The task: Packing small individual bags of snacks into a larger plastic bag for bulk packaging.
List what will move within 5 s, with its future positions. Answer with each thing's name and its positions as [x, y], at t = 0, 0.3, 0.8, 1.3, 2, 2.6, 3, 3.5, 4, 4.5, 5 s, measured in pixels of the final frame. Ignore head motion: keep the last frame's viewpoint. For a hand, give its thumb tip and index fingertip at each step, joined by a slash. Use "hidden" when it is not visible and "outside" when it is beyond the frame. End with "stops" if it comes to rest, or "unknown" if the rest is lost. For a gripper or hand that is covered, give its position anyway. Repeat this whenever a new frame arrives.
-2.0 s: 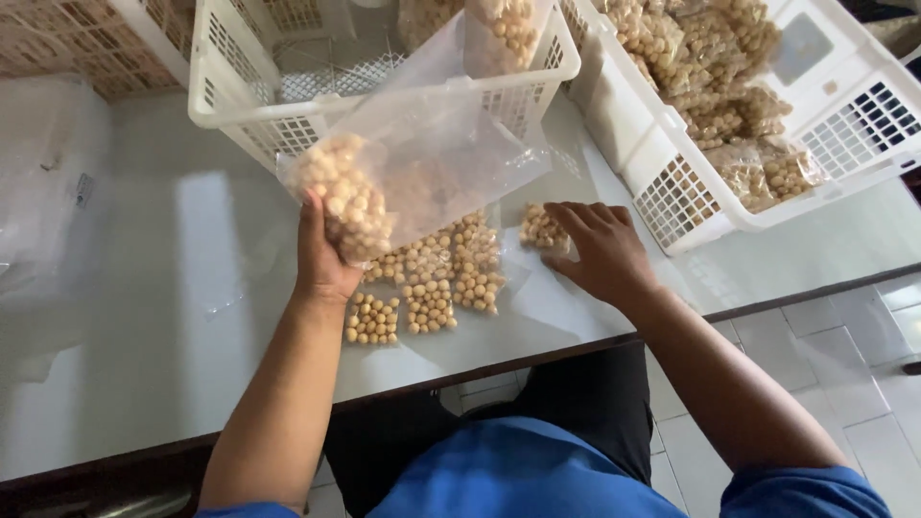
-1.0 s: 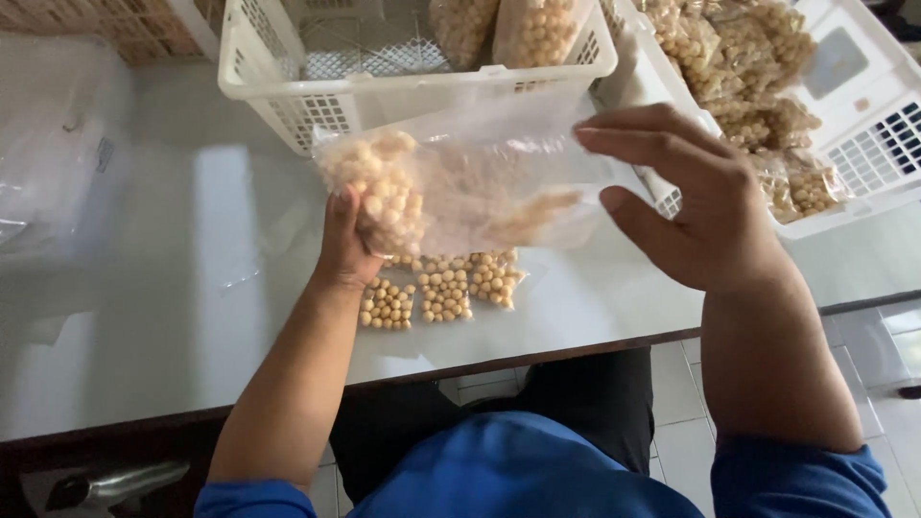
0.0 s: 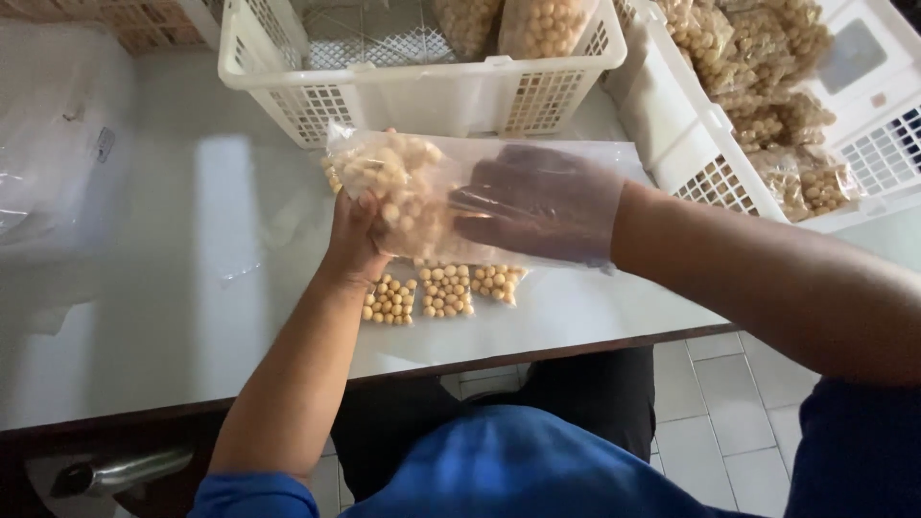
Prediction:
large clear plastic bag: [468, 199] [464, 196] [419, 137] [431, 146] [442, 152] [442, 152] [443, 155] [440, 157] [438, 152] [450, 169] [455, 192]
small snack packet: [439, 216] [444, 224] [411, 183] [429, 190] [435, 186] [437, 182] [439, 182] [440, 184] hidden hidden hidden
small snack packet: [497, 282] [497, 282] [497, 282] [567, 218] [600, 223] [600, 222] [589, 218] [589, 222] [660, 179] [728, 170] [583, 190]
left hand: [369, 181]/[391, 148] [363, 183]/[388, 167] [298, 149]/[336, 146] [311, 154]/[347, 151] [320, 155]/[355, 150] [324, 157]/[359, 151] [324, 154]/[361, 146] [326, 158]/[362, 149] [326, 159]/[362, 152] [340, 168]/[373, 155] [359, 186]/[388, 164]
right hand: [481, 231]/[473, 220] [469, 208]/[458, 192] [532, 277]/[508, 254] [573, 232]/[572, 218] [611, 214]/[606, 220] [630, 214]/[603, 217] [611, 215]/[597, 212] [608, 215]/[590, 207] [688, 194]/[664, 171] [763, 197]/[763, 163] [595, 212]/[588, 185]

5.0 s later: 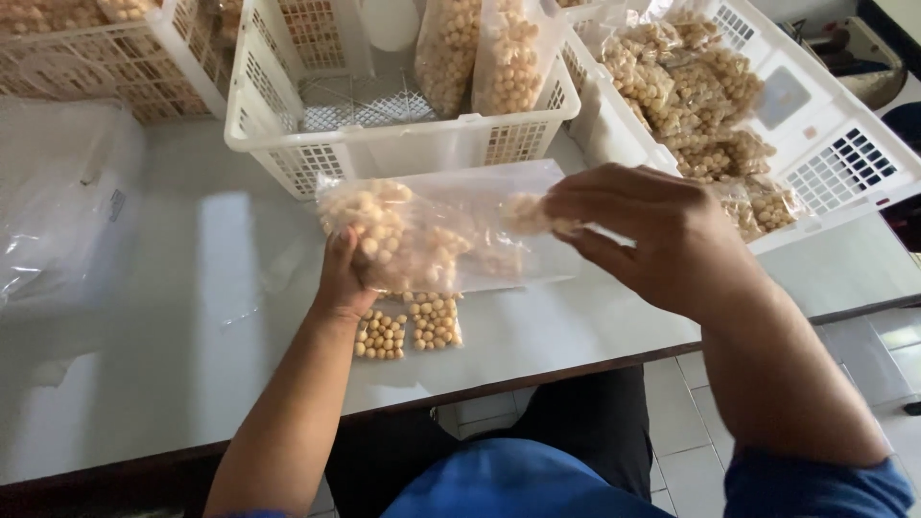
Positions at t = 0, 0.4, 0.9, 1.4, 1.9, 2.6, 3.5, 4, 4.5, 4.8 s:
large clear plastic bag: [439, 230] [433, 228] [435, 222] [392, 166] [396, 166] [405, 171] [424, 212] [422, 215] [424, 211] [430, 217]
small snack packet: [535, 216] [443, 225] [404, 225] hidden hidden hidden hidden hidden hidden hidden
small snack packet: [498, 259] [498, 259] [498, 259] [498, 259] [516, 244] [575, 215] [464, 198] [392, 213] hidden hidden
left hand: [352, 229]/[377, 208] [350, 218]/[379, 210] [346, 209]/[374, 209] [290, 194]/[328, 188] [297, 184]/[332, 184] [307, 181]/[337, 187] [333, 211]/[365, 201] [336, 203]/[367, 199] [351, 199]/[373, 193] [364, 201]/[384, 188]
right hand: [553, 236]/[544, 213] [465, 232]/[445, 209] [471, 240]/[433, 229] [524, 239]/[511, 210] [524, 250]/[515, 240] [584, 209]/[578, 202] [487, 191]/[492, 186] [392, 209]/[414, 215] [395, 191]/[392, 190] [434, 235]/[400, 211]

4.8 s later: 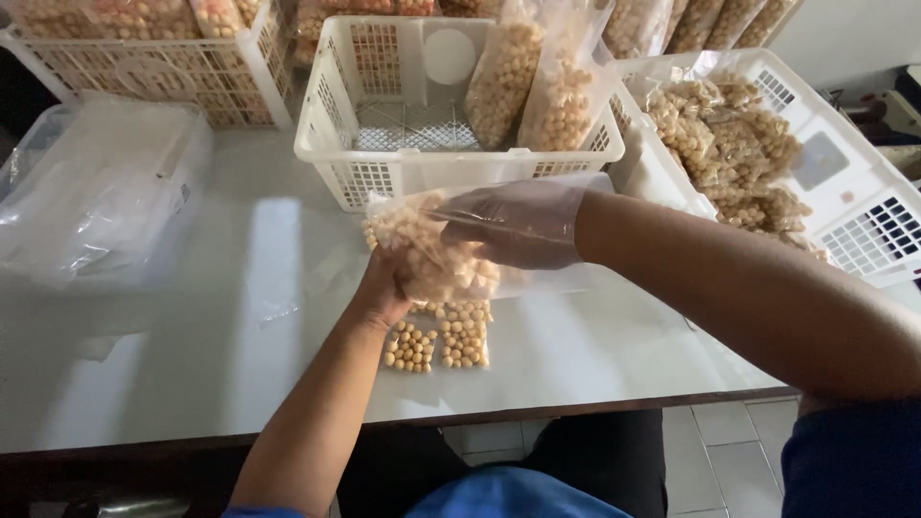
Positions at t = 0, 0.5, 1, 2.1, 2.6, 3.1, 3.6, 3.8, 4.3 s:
large clear plastic bag: [475, 240] [447, 199] [445, 188] [468, 212] [471, 229] [432, 186] [438, 187] [445, 190] [457, 199]
small snack packet: [531, 228] [531, 228] [537, 229] [548, 196] [453, 224] hidden hidden hidden hidden
small snack packet: [509, 261] [509, 261] [509, 261] [509, 261] [509, 261] [509, 261] [519, 266] [527, 265] [558, 238]
left hand: [415, 219]/[435, 209] [378, 224]/[400, 192] [357, 193]/[384, 212] [385, 231]/[414, 216] [389, 213]/[415, 221] [342, 191]/[374, 213] [343, 187]/[372, 209] [355, 193]/[384, 212] [362, 200]/[394, 211]
right hand: [477, 258]/[446, 232] [566, 159]/[541, 146] [539, 250]/[537, 229] [575, 197]/[570, 175] [481, 226]/[446, 213] [561, 148]/[543, 133] [537, 274]/[535, 268] [542, 277]/[538, 264] [566, 235]/[564, 236]

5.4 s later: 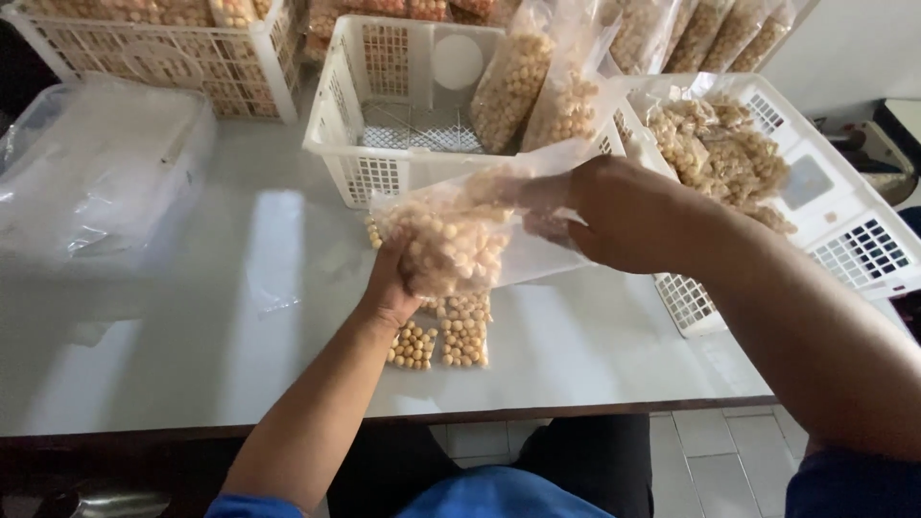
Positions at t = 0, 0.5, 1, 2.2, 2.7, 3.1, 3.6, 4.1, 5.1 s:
large clear plastic bag: [482, 227] [491, 230] [488, 155] [604, 251] [603, 250] [607, 249] [610, 236] [609, 241] [613, 258]
small snack packet: [489, 190] [460, 212] hidden hidden hidden hidden hidden hidden hidden
small snack packet: [491, 230] [491, 230] [491, 230] [491, 230] [491, 230] [499, 227] [524, 230] stops
small snack packet: hidden hidden hidden [393, 220] [407, 222] [418, 223] stops
left hand: [404, 230]/[436, 218] [416, 215]/[433, 219] [396, 193]/[432, 209] [399, 248]/[404, 221] [442, 252]/[453, 222] [494, 252]/[498, 233] [567, 302]/[560, 242] [571, 304]/[562, 261] [562, 323]/[524, 272]
right hand: [535, 225]/[512, 198] [502, 227]/[477, 216] [510, 231]/[559, 136] [572, 307]/[591, 274] [572, 304]/[588, 281] [573, 304]/[589, 274] [584, 298]/[591, 267] [623, 289]/[623, 233] [630, 305]/[645, 264]

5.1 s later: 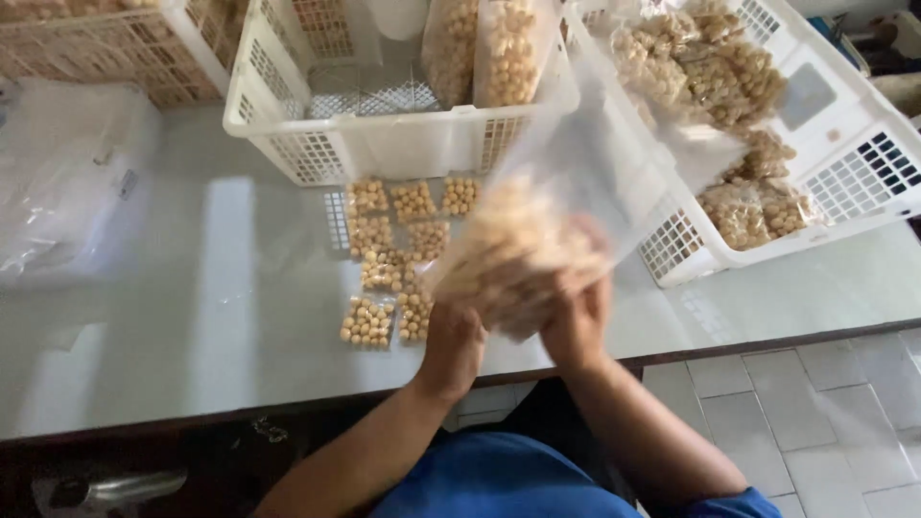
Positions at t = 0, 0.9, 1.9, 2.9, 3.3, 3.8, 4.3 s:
large clear plastic bag: [554, 216] [476, 349] [424, 294] [447, 310] [441, 317] stops
small snack packet: [460, 196] [460, 196] [449, 189] [590, 199] [452, 303] [410, 304] [367, 321]
left hand: [486, 295]/[465, 239] [416, 372]/[431, 319] [330, 340]/[374, 308] [359, 342]/[394, 303] [359, 348]/[392, 305] [374, 345]/[400, 305] [360, 353]/[389, 290]
right hand: [577, 265]/[598, 218] [481, 383]/[442, 341] [478, 176]/[474, 169] [608, 188]/[620, 161] [494, 295]/[477, 286] [461, 287]/[434, 274] [434, 342]/[386, 318]

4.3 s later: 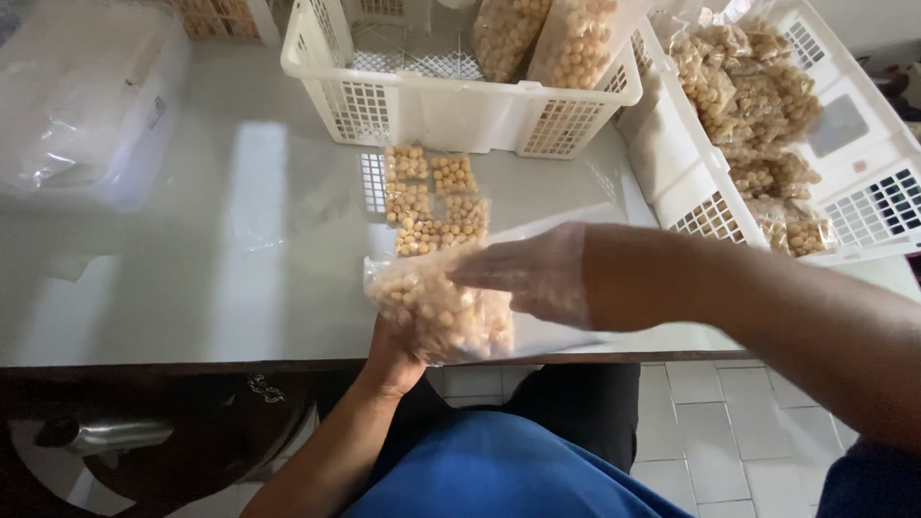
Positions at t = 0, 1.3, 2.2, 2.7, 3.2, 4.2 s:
large clear plastic bag: [482, 292] [411, 238] [421, 264] [406, 245] [426, 252] [440, 271]
small snack packet: hidden [496, 344] [454, 306] [415, 283] [445, 294] hidden
small snack packet: [469, 238] [469, 238] [469, 238] [491, 280] [549, 306] [466, 312]
left hand: [410, 313]/[430, 257] [320, 277]/[356, 246] [338, 298]/[370, 268] [312, 279]/[350, 252] [327, 278]/[362, 256] [354, 295]/[381, 266]
right hand: [518, 303]/[456, 278] [508, 352]/[502, 343] [632, 211]/[606, 190] [490, 318]/[492, 276] [556, 316]/[556, 303] [506, 307]/[493, 284]

